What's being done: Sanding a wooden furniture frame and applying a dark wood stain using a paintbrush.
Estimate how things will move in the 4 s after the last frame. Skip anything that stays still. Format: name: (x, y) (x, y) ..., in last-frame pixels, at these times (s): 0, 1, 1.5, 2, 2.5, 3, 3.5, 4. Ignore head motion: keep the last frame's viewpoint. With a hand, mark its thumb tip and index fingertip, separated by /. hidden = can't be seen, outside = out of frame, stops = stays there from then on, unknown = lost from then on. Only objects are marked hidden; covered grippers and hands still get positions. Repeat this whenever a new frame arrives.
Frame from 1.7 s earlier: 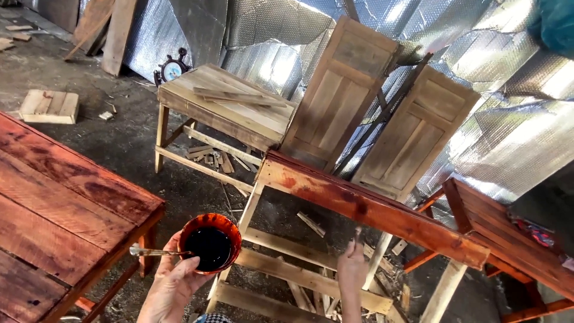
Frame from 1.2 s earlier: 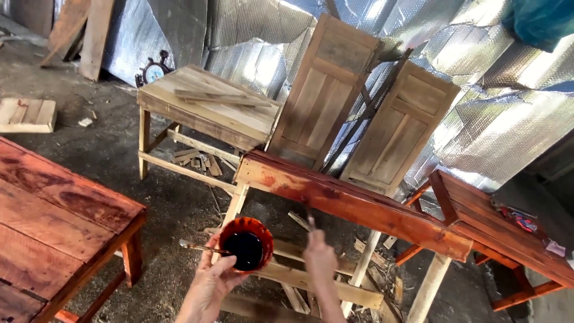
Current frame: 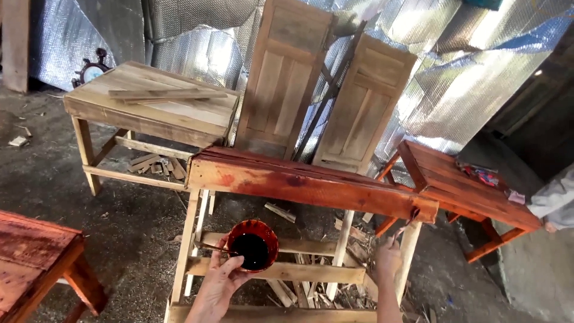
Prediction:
red cup of dark stain: (252, 246) (258, 246) (259, 247) stops
toothbrush-style staining brush: (403, 228) (364, 234) (382, 223) (392, 218) (417, 219) (427, 230) (421, 225) (435, 221)
thin dark-stained spare brush: (212, 247) (222, 247) (220, 247) (222, 248) stops
left hand: (245, 259)/(229, 239) (249, 259)/(234, 239) (250, 258)/(235, 239) (250, 260)/(235, 244) (249, 262)/(235, 243) (258, 267)/(245, 246) (256, 263)/(242, 247) (252, 263)/(239, 244)
right hand: (390, 239)/(386, 241) (360, 240)/(349, 249) (377, 239)/(371, 241) (395, 237)/(389, 239) (407, 231)/(414, 228) (420, 246)/(417, 256) (414, 238)/(414, 250) (424, 236)/(417, 242)

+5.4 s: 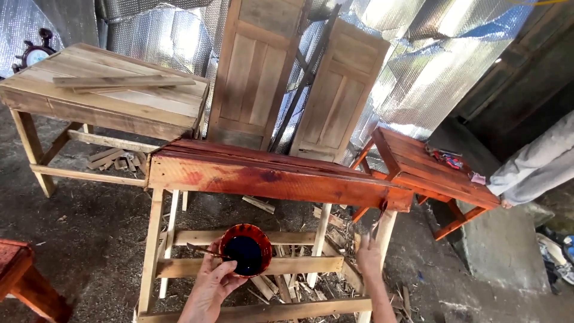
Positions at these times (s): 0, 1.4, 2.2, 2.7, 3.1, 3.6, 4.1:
red cup of dark stain: (246, 250) (241, 248) (234, 245) (203, 250) (174, 252) (141, 252) (136, 252)
toothbrush-style staining brush: (378, 222) (387, 228) (301, 215) (253, 198) (257, 207) (259, 204) (194, 234)
thin dark-stained spare brush: (205, 250) (202, 248) (194, 247) (157, 259) (130, 266) (92, 270) (92, 269)
left hand: (236, 261)/(222, 243) (233, 259)/(219, 239) (226, 258)/(211, 240) (194, 266)/(177, 245) (163, 270)/(146, 245) (132, 269)/(113, 249) (129, 269)/(107, 244)
right hand: (366, 235)/(356, 244) (371, 236)/(365, 236) (308, 228)/(306, 226) (254, 215)/(253, 220) (250, 223)/(245, 231) (252, 221)/(247, 231) (213, 252)/(221, 261)

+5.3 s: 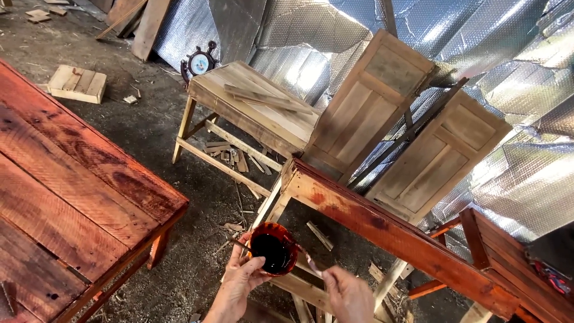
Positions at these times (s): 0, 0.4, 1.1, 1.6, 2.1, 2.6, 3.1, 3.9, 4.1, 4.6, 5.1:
red cup of dark stain: (273, 249) (276, 253) (277, 252) (277, 249) (273, 249) (277, 249) (274, 249) (260, 243) (261, 243) (261, 245) (261, 239)
toothbrush-style staining brush: (308, 257) (318, 250) (322, 261) (328, 227) (320, 213) (341, 223) (350, 223) (345, 230) (348, 233) (342, 223) (344, 233)
thin dark-stained spare brush: (240, 244) (245, 247) (247, 248) (248, 245) (244, 245) (247, 244) (242, 243) (228, 244) (228, 243) (230, 245) (230, 239)
left hand: (266, 260)/(251, 234) (269, 262)/(259, 235) (269, 263)/(258, 235) (270, 261)/(258, 234) (268, 258)/(255, 232) (269, 257)/(256, 233) (268, 258)/(255, 233) (255, 255)/(241, 231) stops
right hand: (326, 274)/(323, 283) (337, 255)/(345, 261) (337, 265)/(346, 269) (341, 245)/(342, 250) (332, 223)/(332, 228) (342, 245)/(340, 248) (346, 241)/(344, 244) (331, 244)/(328, 242) (334, 246)/(330, 247) (330, 243)/(327, 243) (336, 250)/(333, 248)

